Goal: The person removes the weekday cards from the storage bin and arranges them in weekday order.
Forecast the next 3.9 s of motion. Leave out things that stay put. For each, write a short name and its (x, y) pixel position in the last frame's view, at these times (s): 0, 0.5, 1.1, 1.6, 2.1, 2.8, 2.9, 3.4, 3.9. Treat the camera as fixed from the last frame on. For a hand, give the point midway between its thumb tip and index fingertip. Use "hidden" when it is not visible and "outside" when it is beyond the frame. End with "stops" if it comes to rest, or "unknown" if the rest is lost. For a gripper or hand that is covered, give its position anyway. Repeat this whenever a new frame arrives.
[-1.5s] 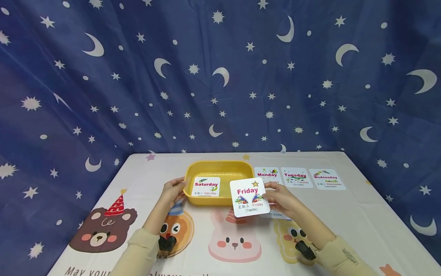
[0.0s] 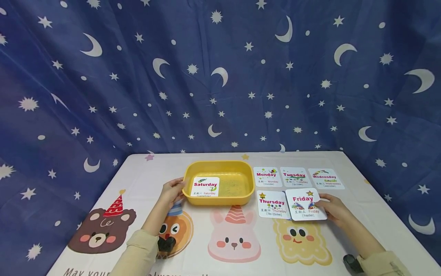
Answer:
right hand: (315, 200) (315, 199) (315, 203) (316, 202) (320, 196) (301, 190) (299, 188) (281, 186) (263, 182)

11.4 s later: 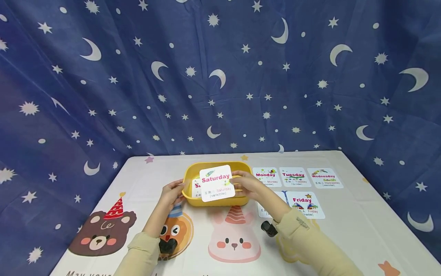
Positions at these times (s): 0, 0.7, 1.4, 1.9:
Saturday card: (217, 183) (230, 190) (252, 192) (272, 192)
right hand: (228, 178) (240, 183) (262, 186) (281, 186)

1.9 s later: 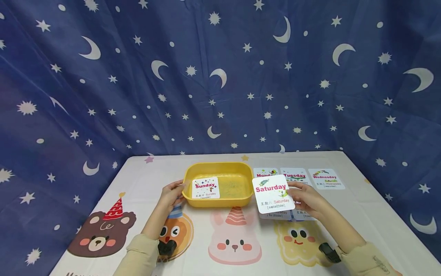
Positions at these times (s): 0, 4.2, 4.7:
Saturday card: (274, 193) (341, 206) (341, 206)

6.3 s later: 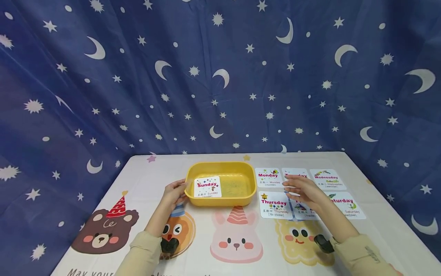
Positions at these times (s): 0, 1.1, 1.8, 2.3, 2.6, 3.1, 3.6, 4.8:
right hand: (285, 178) (247, 176) (230, 176) (224, 180) (222, 181) (220, 181) (217, 183) (215, 182)

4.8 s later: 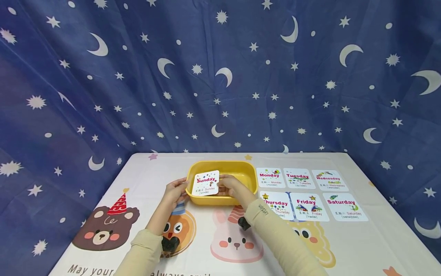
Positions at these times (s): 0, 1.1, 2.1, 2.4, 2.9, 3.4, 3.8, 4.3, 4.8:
Sunday card: (205, 183) hidden (219, 180) (224, 182) (233, 185) (249, 193) (260, 200) (276, 211) (280, 223)

